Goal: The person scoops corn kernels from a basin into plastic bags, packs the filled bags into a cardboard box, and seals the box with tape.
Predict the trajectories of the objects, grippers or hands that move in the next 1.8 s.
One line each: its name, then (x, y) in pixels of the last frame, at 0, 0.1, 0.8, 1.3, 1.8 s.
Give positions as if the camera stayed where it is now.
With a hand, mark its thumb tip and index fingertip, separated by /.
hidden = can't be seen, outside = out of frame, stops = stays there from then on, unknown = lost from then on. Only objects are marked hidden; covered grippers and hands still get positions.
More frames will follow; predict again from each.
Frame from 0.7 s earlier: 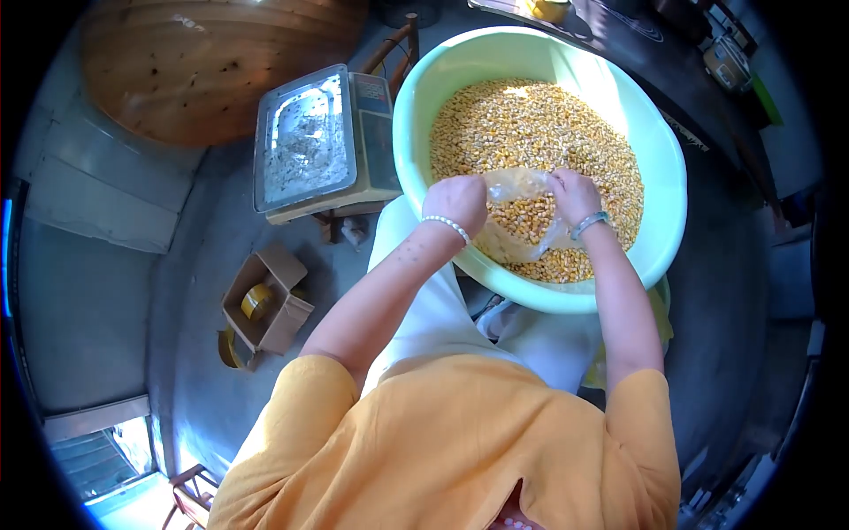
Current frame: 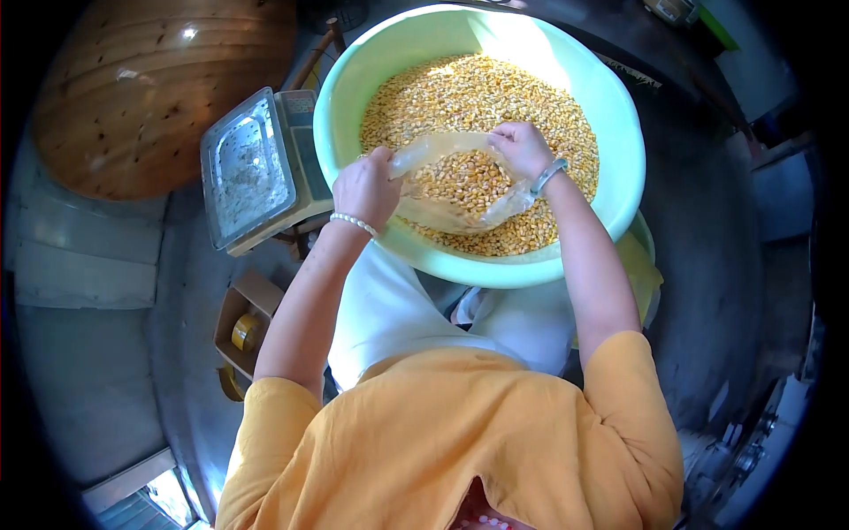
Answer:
clear plastic bag of corn kernels: (458, 183) (460, 182) (447, 187) (443, 191) (426, 183)
left hand: (396, 177)/(387, 165) (391, 181)/(384, 165) (374, 148)/(370, 144) (381, 174)/(367, 175) (379, 159)/(382, 168)
right hand: (490, 137)/(489, 142) (492, 129)/(489, 131) (514, 152)/(510, 154) (506, 180)/(503, 149) (476, 126)/(474, 137)

